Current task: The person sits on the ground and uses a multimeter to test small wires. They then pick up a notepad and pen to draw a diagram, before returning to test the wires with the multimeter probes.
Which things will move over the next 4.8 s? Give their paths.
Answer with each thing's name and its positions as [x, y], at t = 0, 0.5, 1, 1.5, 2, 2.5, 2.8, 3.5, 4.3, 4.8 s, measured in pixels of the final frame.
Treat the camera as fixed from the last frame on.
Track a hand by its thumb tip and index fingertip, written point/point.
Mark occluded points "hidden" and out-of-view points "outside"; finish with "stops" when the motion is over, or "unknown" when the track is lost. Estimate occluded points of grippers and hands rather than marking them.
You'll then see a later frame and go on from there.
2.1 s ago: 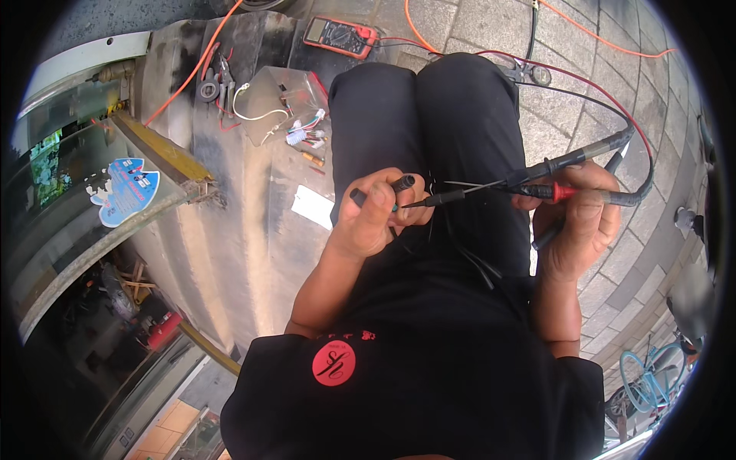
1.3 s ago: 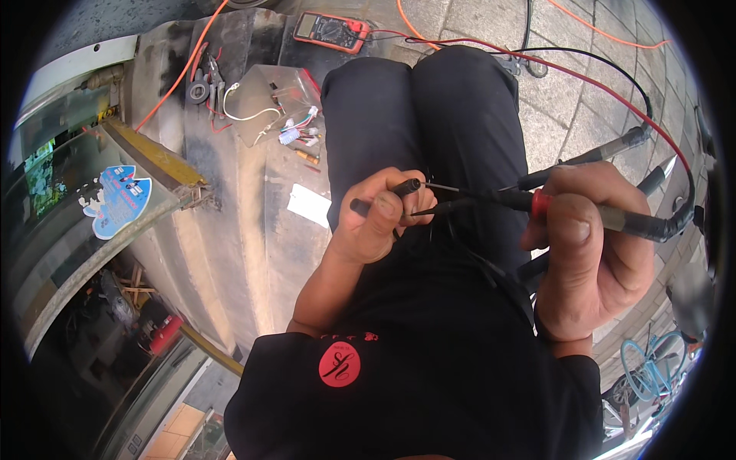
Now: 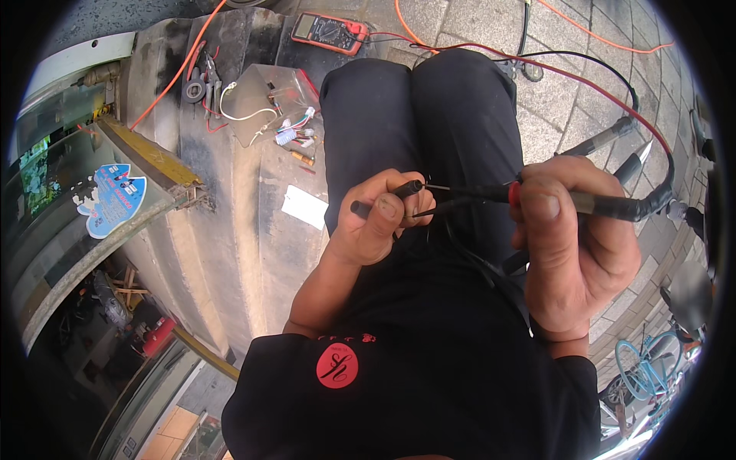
red multimeter probe: [517, 194] [514, 193] [512, 191] [506, 202] [507, 202] [510, 207] [588, 247] [514, 149] [532, 162] [521, 147]
black multimeter probe: [578, 149] [590, 153] [618, 170] [588, 157] [580, 154] [557, 156] [553, 135] [549, 115] [584, 161] [574, 133]
black branched cable with colored connectors: [407, 189] [407, 185] [404, 184] [413, 195] [410, 190] [407, 188] [400, 172] [414, 177] [431, 166] [432, 161]
short black connector piece: [360, 209] [363, 206] [361, 202] [365, 203] [363, 202] [363, 201] [359, 195] [369, 200] [383, 193] [384, 193]
dark pen with silver tip: [575, 209] [572, 209] [572, 212] [572, 217] [569, 219] [571, 221] [586, 228] [519, 191] [542, 185] [519, 203]
left hand: [386, 205]/[410, 213] [387, 202]/[410, 208] [390, 202]/[419, 202] [402, 210]/[432, 187] [399, 205]/[429, 181] [397, 202]/[428, 182] [385, 194]/[422, 178] [400, 198]/[432, 185] [431, 188]/[446, 169] [427, 186]/[452, 169]
right hand: [535, 201]/[532, 174] [535, 198]/[528, 174] [532, 195]/[528, 174] [517, 214]/[520, 184] [520, 212]/[522, 181] [534, 220]/[529, 190] [558, 245]/[545, 234] [489, 162]/[479, 150] [486, 175]/[498, 175] [494, 161]/[494, 156]

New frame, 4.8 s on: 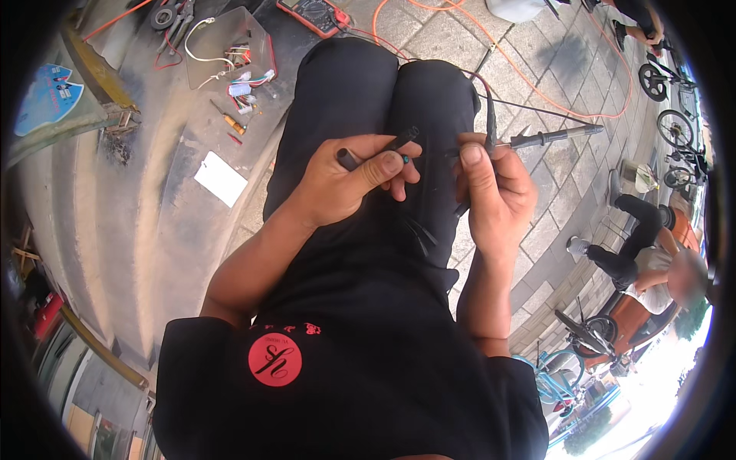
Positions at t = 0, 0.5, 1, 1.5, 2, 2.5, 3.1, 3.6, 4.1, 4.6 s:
red multimeter probe: [490, 143] [491, 126] [484, 121] [475, 114] [472, 119] [482, 123] [492, 190] [480, 183] [474, 179] [472, 178]
black multimeter probe: [537, 139] [519, 119] [512, 116] [498, 103] [497, 103] [498, 102] [507, 122] stops
black branched cable with colored connectors: [404, 139] [413, 128] [417, 138] [394, 124] [377, 130] [389, 152] [399, 161] [391, 149] stops
short black connector piece: [347, 160] [361, 153] [373, 162] [357, 160] [345, 180] [357, 194] [377, 202] [362, 196] stops
dark pen with silver tip: [480, 186] [483, 169] [487, 161] [479, 154] [478, 150] [487, 156] [510, 182] [511, 190] [507, 185] [505, 184]
left hand: [398, 158]/[415, 153] [407, 149]/[421, 137] [416, 153]/[421, 136] [400, 144]/[403, 125] [390, 157]/[392, 141] [392, 187]/[395, 173] stops
right hand: [467, 148]/[462, 146] [475, 128]/[465, 127] [471, 128]/[464, 137] [462, 119]/[459, 138] [456, 119]/[455, 126] [469, 127]/[461, 141] [506, 151]/[484, 158] [499, 172]/[488, 169] [490, 169]/[482, 168] [488, 167]/[480, 167]

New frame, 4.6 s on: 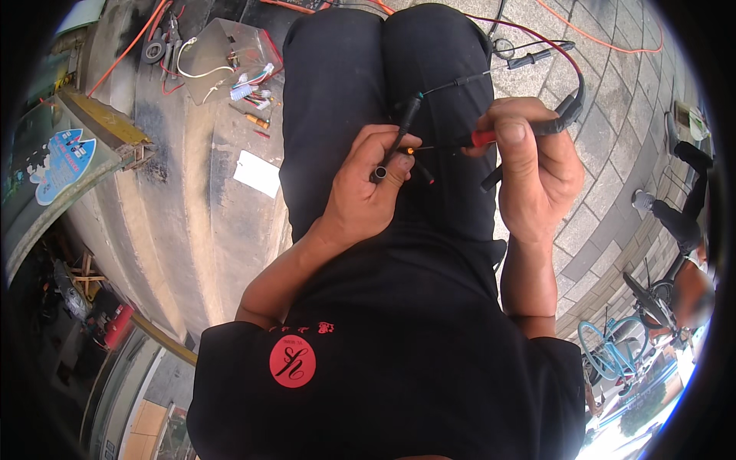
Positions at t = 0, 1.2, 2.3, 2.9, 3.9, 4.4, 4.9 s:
red multimeter probe: [484, 138] [489, 141] [500, 134] [494, 134] [507, 133] [496, 135] [522, 123]
black branched cable with colored connectors: [408, 115] [415, 114] [433, 107] [427, 107] [384, 92] [384, 92] [392, 81]
short black connector piece: [378, 174] [379, 170] [422, 158] [425, 171] [249, 144] stops
dark pen with silver tip: [529, 140] [527, 135] [513, 131] [511, 129] [514, 142] [506, 150] [516, 163]
left hand: [409, 157]/[413, 142] [409, 154]/[416, 140] [424, 149]/[424, 122] [414, 166]/[410, 127] [252, 142]/[250, 145] [236, 123]/[229, 121] [402, 92]/[380, 68]
right hand: [501, 121]/[494, 122] [506, 110]/[490, 117] [513, 95]/[498, 110] [510, 91]/[493, 108] [527, 89]/[504, 104] [511, 111]/[495, 92] [514, 131]/[507, 85]

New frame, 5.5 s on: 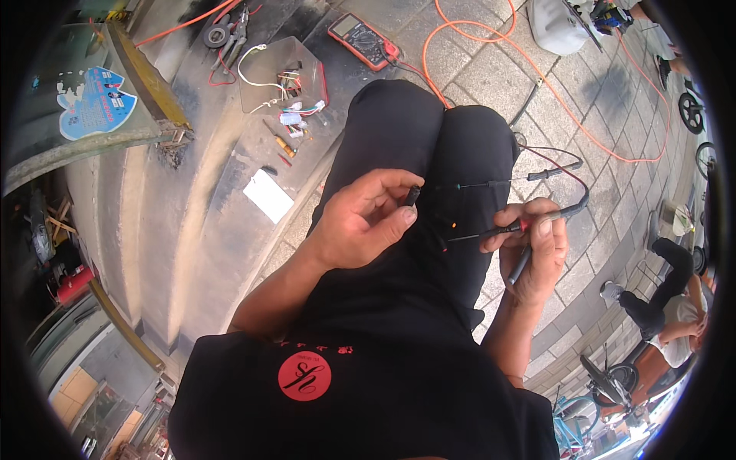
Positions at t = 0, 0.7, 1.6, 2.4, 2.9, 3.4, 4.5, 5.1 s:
red multimeter probe: [520, 224] [525, 207] [534, 220] [537, 220] [540, 213] [535, 215] [541, 236] [502, 242]
black branched cable with colored connectors: [412, 198] [438, 191] [433, 170] [433, 170] [433, 170] [433, 170] [408, 175] [396, 215]
dark pen with silver tip: [526, 255] [523, 228] [531, 236] [535, 235] [535, 230] [533, 239] [518, 267] [488, 257]
left hand: [407, 217]/[414, 182] [443, 215]/[438, 178] [359, 72]/[344, 43] [363, 72]/[345, 47] [366, 67]/[345, 42] [367, 51]/[352, 41] [406, 191]/[408, 168] [391, 216]/[396, 202]
right hand: [546, 221]/[527, 202] [539, 201]/[529, 191] [564, 215]/[546, 197] [563, 211]/[548, 198] [564, 204]/[547, 193] [556, 214]/[545, 196] [530, 241]/[543, 211] [480, 240]/[509, 216]

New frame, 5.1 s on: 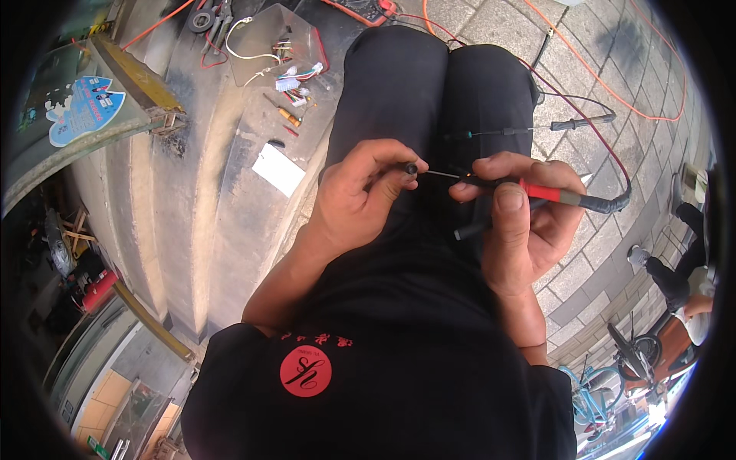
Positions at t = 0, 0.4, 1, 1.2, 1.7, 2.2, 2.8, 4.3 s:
right hand: [506, 189]/[538, 159] [502, 187]/[530, 160] [499, 185]/[527, 161] [495, 184]/[525, 163] [489, 188]/[524, 166] [495, 185]/[530, 167] stops

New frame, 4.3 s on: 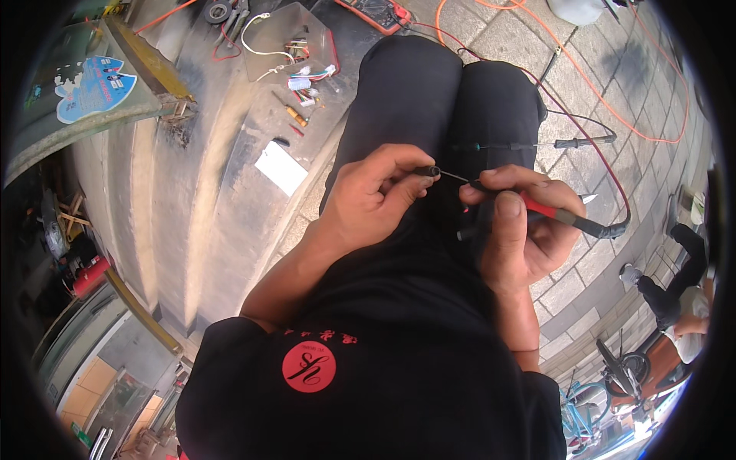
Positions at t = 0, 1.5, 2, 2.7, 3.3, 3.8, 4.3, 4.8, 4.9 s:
black branched cable with colored connectors: [428, 171] [411, 172] [418, 170] stops
dark pen with silver tip: [526, 220] [523, 232] [512, 225] [522, 219] stops
right hand: [507, 198]/[538, 186] [517, 206]/[537, 185] [504, 204]/[518, 180] [514, 200]/[538, 171] [488, 192]/[525, 165] [486, 194]/[524, 168] [481, 195]/[522, 170] stops

